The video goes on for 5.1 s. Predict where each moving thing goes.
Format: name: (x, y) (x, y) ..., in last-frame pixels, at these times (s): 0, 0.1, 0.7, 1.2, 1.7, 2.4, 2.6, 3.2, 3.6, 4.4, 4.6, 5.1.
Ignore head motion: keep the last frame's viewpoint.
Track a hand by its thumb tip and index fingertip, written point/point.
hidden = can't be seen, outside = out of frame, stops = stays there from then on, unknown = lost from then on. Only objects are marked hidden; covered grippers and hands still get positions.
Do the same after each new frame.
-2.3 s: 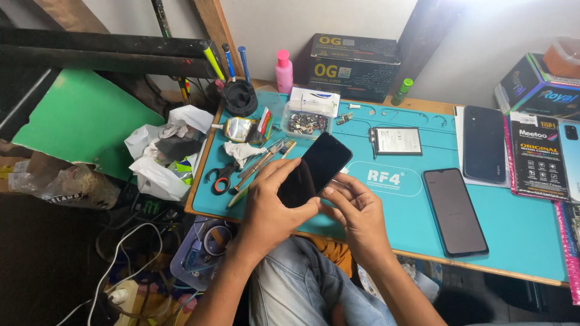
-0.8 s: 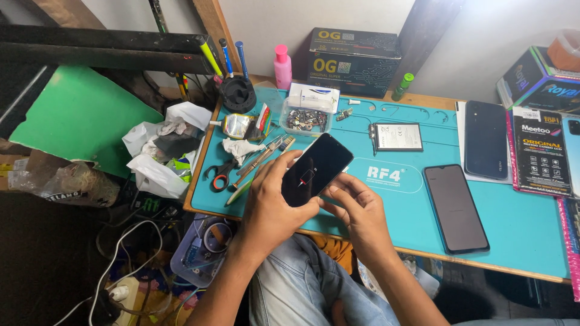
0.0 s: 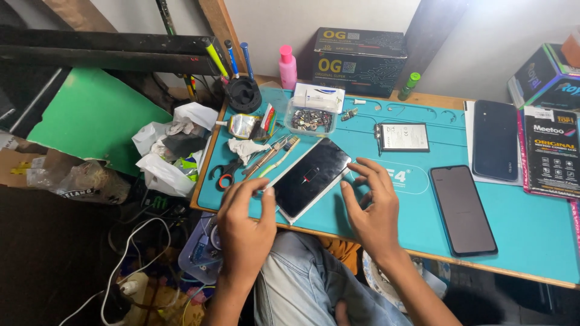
left hand: (267, 189)/(268, 183) (251, 208)/(255, 202) (269, 223)/(261, 215) (259, 231)/(252, 234) (275, 213)/(271, 203) (270, 216)/(268, 187) (270, 213)/(267, 187) (276, 214)/(271, 208) (270, 221)/(268, 198) (266, 219)/(265, 188) (275, 239)/(278, 219) (275, 245)/(281, 240)
right hand: (345, 184)/(345, 167) (342, 185)/(345, 167) (298, 220)/(334, 153) (302, 215)/(332, 157) (300, 221)/(331, 157) (297, 222)/(335, 154) (296, 221)/(335, 155) (297, 222)/(334, 155) (296, 222)/(334, 155) (296, 220)/(335, 154) (301, 213)/(337, 154) (310, 204)/(340, 155)

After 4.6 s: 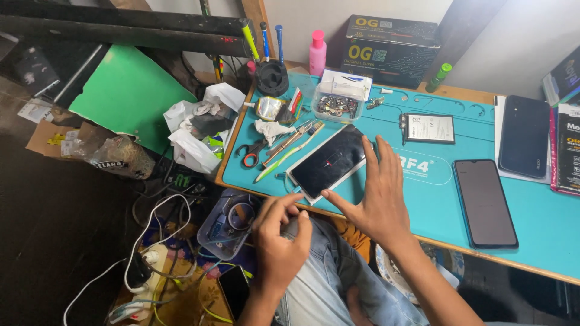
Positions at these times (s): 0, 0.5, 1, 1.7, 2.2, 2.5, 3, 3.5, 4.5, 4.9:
light blue charging cable: (295, 191) (290, 196) (293, 193) (288, 196) (187, 280) (181, 281) (214, 265) stops
white charging cable: hidden hidden hidden hidden outside outside outside outside (214, 267) (230, 255)
left hand: (299, 214)/(303, 195) (298, 220)/(304, 216) (301, 191)/(298, 184) (291, 194)/(288, 190) (147, 245)/(149, 243) (130, 271)/(133, 261) (206, 312)/(201, 316) outside (276, 199)/(276, 203) (288, 193)/(288, 197)
right hand: (324, 193)/(363, 137) (333, 184)/(367, 139) (318, 198)/(363, 137) (318, 196)/(360, 137) (322, 196)/(359, 142) (325, 194)/(357, 145) (321, 190)/(354, 144) (327, 191)/(357, 143) stops

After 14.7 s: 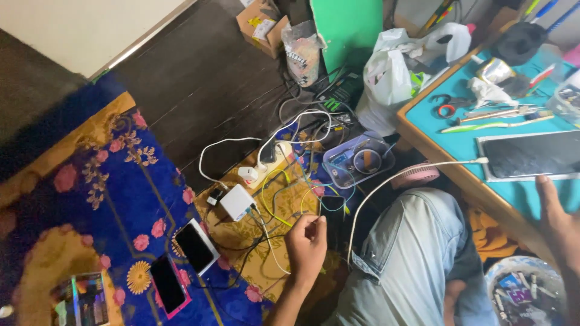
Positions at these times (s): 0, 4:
white charging cable: (365, 201) (349, 195)
left hand: (321, 219)/(323, 227) (278, 253)/(277, 251)

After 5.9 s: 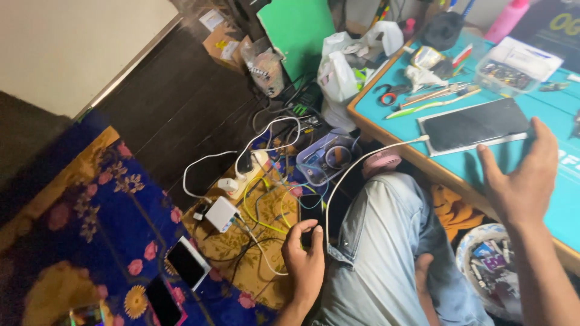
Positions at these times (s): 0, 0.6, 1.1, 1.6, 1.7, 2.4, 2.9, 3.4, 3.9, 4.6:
left hand: (316, 228)/(317, 224) (437, 214)/(456, 229) unknown
right hand: (485, 146)/(536, 119) (503, 141)/(554, 116) (511, 141)/(568, 117) (563, 148)/outside outside outside outside outside outside outside

